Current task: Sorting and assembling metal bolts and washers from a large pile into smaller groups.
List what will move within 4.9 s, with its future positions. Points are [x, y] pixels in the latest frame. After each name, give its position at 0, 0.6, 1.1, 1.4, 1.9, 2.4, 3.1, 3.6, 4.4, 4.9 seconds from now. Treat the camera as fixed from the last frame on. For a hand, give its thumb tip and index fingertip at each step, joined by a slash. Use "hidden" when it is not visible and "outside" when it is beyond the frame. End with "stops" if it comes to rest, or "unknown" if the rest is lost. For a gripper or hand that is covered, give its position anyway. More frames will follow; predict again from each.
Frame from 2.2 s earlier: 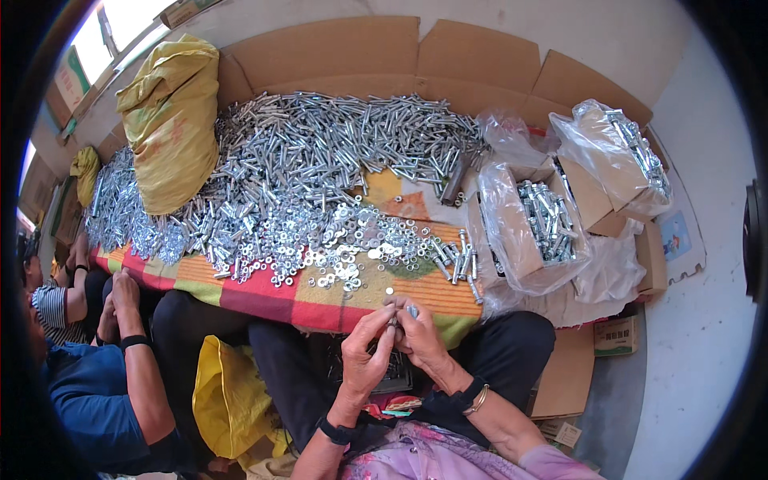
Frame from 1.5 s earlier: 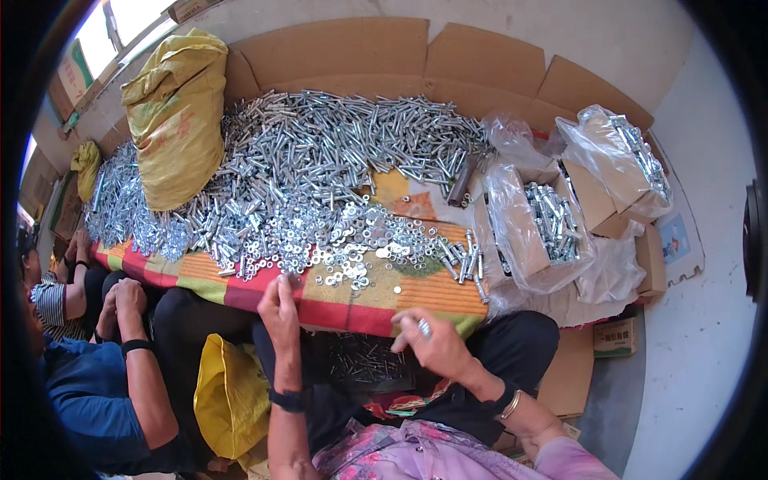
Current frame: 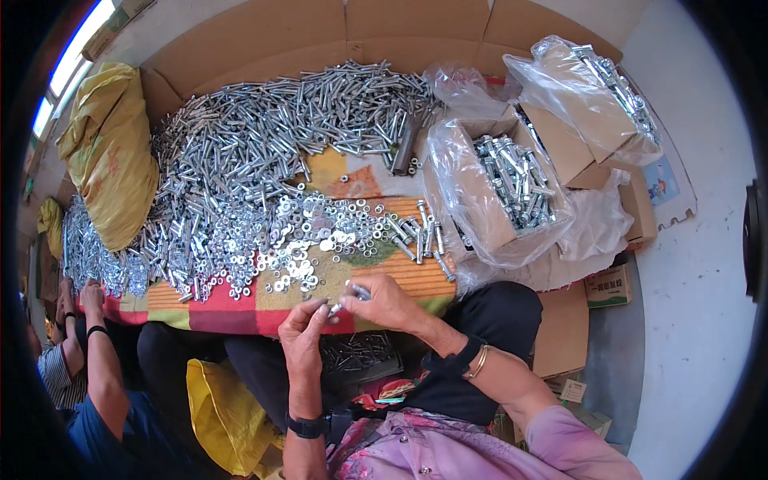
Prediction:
handful of silver bolts: [359, 293] [367, 286] [368, 285] [364, 290] [372, 284] [359, 305] [362, 305] [369, 304] [364, 320] [387, 300]
left hand: [324, 309]/[325, 300] [309, 263]/[302, 251] [324, 277]/[322, 272] [345, 300]/[341, 288] [335, 270]/[334, 267] [328, 312]/[325, 301] [301, 294]/[299, 287] [352, 303]/[350, 290] [358, 319]/[355, 300] [228, 305]/[241, 294]
right hand: [341, 298]/[347, 297] [358, 271]/[344, 278] [360, 273]/[351, 277] [353, 283]/[354, 293] [364, 272]/[360, 278] [349, 295]/[353, 304] [351, 297]/[345, 299] [361, 291]/[363, 301] [352, 307]/[350, 314] [364, 302]/[357, 305]

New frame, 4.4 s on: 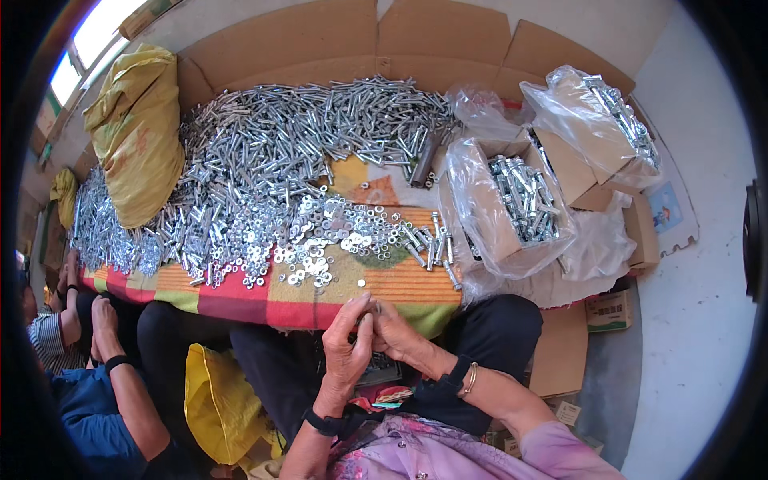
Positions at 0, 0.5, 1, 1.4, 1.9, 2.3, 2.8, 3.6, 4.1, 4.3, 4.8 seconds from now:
handful of silver bolts: [371, 319] [396, 300] [378, 288] [375, 290] [367, 292] [364, 301] [375, 287] [379, 287] [380, 287] [368, 295] [364, 304]
silver sleeve bolt: hidden hidden [233, 210] [243, 217] [335, 306] [347, 309] hidden hidden hidden hidden hidden
left hand: [365, 318]/[364, 299] [239, 292]/[253, 284] [233, 209]/[230, 206] [244, 228]/[244, 222] [322, 316]/[327, 307] [335, 309]/[339, 303] [329, 269]/[324, 266] [335, 271]/[334, 265] [343, 272]/[340, 269] [343, 285]/[341, 282] [346, 307]/[344, 297]
right hand: [361, 307]/[358, 313] [374, 299]/[367, 303] [383, 265]/[367, 264] [370, 274]/[349, 281] [350, 293]/[356, 296] [347, 302]/[351, 313] [367, 277]/[358, 285] [375, 272]/[365, 279] [375, 274]/[374, 284] [365, 281]/[365, 291] [357, 292]/[359, 303]

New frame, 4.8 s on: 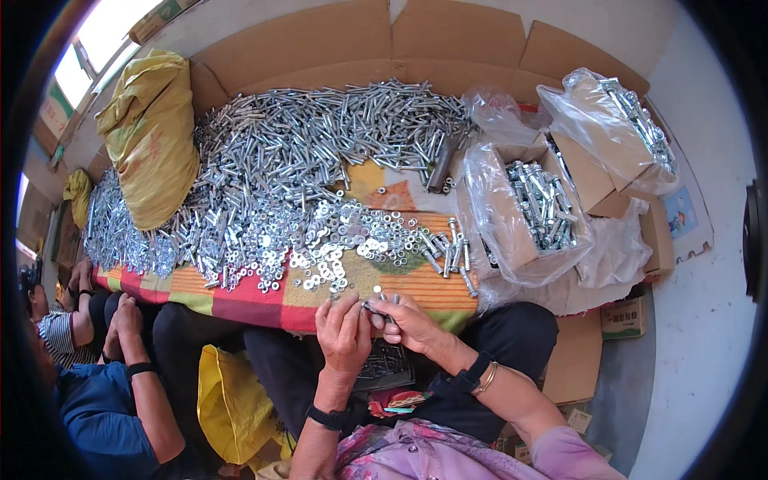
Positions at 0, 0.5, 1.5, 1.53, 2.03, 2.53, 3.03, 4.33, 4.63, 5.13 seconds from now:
handful of silver bolts: [380, 310] [388, 307] [384, 308] [384, 308] [384, 311] [384, 315] [387, 314] [395, 325] [398, 323] [377, 371]
small silver nut: hidden hidden hidden hidden [295, 297] [301, 296] [367, 310] hidden hidden hidden
left hand: [362, 312]/[361, 303] [290, 279]/[286, 269] [310, 294]/[305, 285] [311, 294]/[307, 284] [284, 300]/[280, 290] [303, 302]/[300, 296] [367, 317]/[361, 306] [375, 340]/[375, 323] [378, 342]/[375, 325] [368, 357]/[365, 332]
right hand: [374, 298]/[376, 309] [380, 295]/[379, 303] [377, 298]/[373, 305] [377, 298]/[373, 306] [375, 301]/[370, 307] [373, 306]/[369, 309] [377, 303]/[373, 308] [388, 315]/[393, 304] [390, 316]/[391, 309] [358, 362]/[355, 363]

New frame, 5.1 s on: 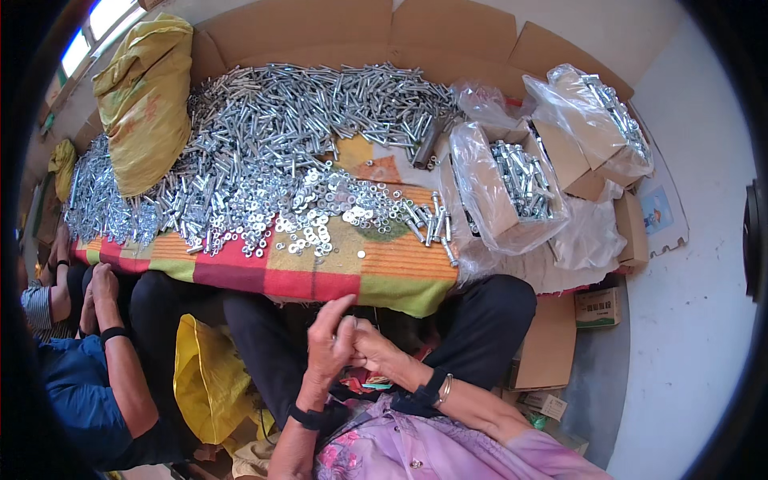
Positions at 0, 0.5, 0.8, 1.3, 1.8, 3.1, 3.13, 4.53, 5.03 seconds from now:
handful of silver bolts: [358, 340] [373, 330] [370, 286] [366, 254] [357, 261] [361, 262] [361, 262] [354, 268] [362, 262]
silver sleeve bolt: hidden hidden hidden [214, 209] [325, 276] hidden hidden hidden hidden
left hand: [350, 324]/[347, 299] [311, 318]/[321, 306] [223, 255]/[233, 251] [219, 209]/[214, 208] [318, 286]/[321, 278] [293, 245]/[291, 239] [295, 244]/[293, 238] [340, 273]/[339, 262] [305, 237]/[302, 233]
right hand: [339, 330]/[336, 332] [357, 315]/[349, 314] [348, 280]/[342, 267] [354, 240]/[342, 246] [333, 260]/[329, 263] [351, 251]/[348, 255] [351, 251]/[348, 255] [348, 255]/[353, 269] [353, 250]/[348, 254]

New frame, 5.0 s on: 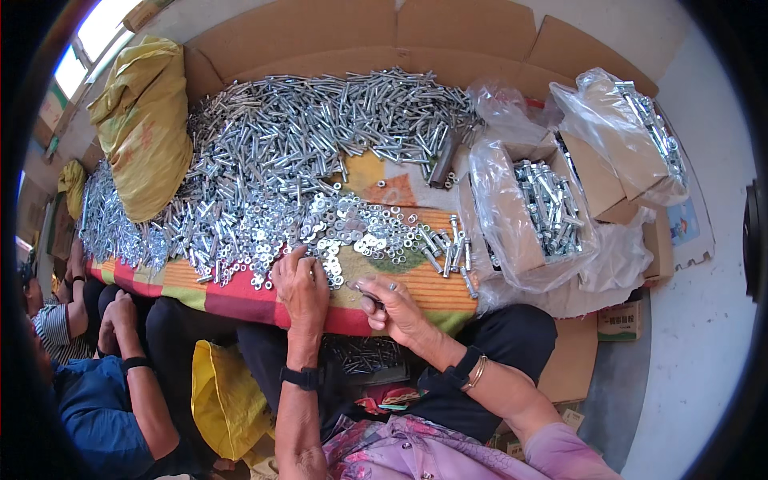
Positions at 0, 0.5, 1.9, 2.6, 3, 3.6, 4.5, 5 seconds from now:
handful of silver bolts: [374, 295] [365, 305] [378, 315] [382, 323] [383, 325] [380, 334] [380, 372] [356, 306]
left hand: [316, 266]/[311, 262] [343, 309]/[342, 299] [362, 317]/[359, 304] [364, 331]/[364, 315] [365, 339]/[364, 324] [369, 343]/[370, 326] [323, 350]/[333, 336] [215, 275]/[212, 269]
right hand: [365, 283]/[360, 287] [358, 292]/[359, 304] [369, 304]/[371, 312] [379, 311]/[378, 298] [379, 317]/[379, 304] [380, 319]/[380, 312] [365, 360]/[359, 356] [348, 316]/[351, 308]

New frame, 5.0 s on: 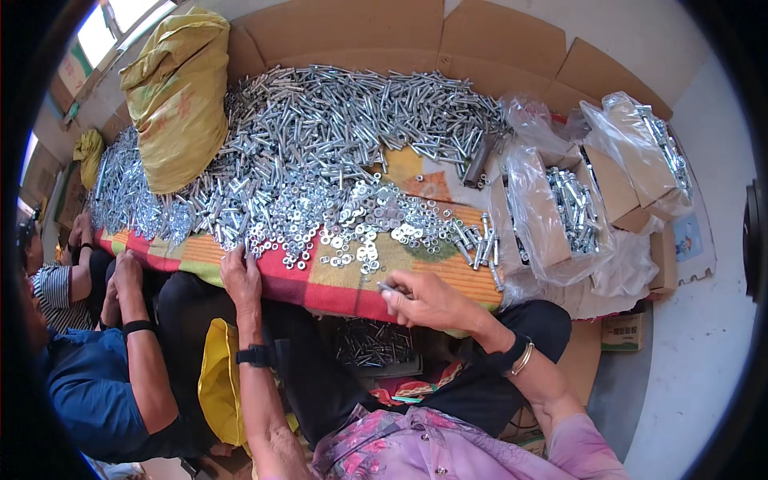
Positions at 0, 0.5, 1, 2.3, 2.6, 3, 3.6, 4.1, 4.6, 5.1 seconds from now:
handful of silver bolts: [394, 289] [370, 302] [389, 285] [399, 286] [392, 279] [387, 267] [403, 280] [393, 289] stops
silver sleeve bolt: [247, 246] [311, 266] [355, 282] hidden hidden hidden hidden hidden hidden hidden
left hand: [243, 251]/[240, 245] [304, 274]/[303, 260] [348, 289]/[347, 274] [339, 260]/[336, 253] [349, 263]/[349, 259] [373, 268]/[375, 258] [351, 261]/[350, 257] [378, 287]/[379, 278] [307, 243]/[300, 235] [301, 245]/[301, 244]
right hand: [386, 297]/[387, 291] [370, 303]/[359, 306] [387, 282]/[381, 295] [397, 275]/[389, 281] [388, 268]/[382, 278] [387, 255]/[384, 269] [399, 264]/[389, 263] [394, 272]/[390, 283] [391, 279]/[387, 287] [397, 281]/[390, 286]

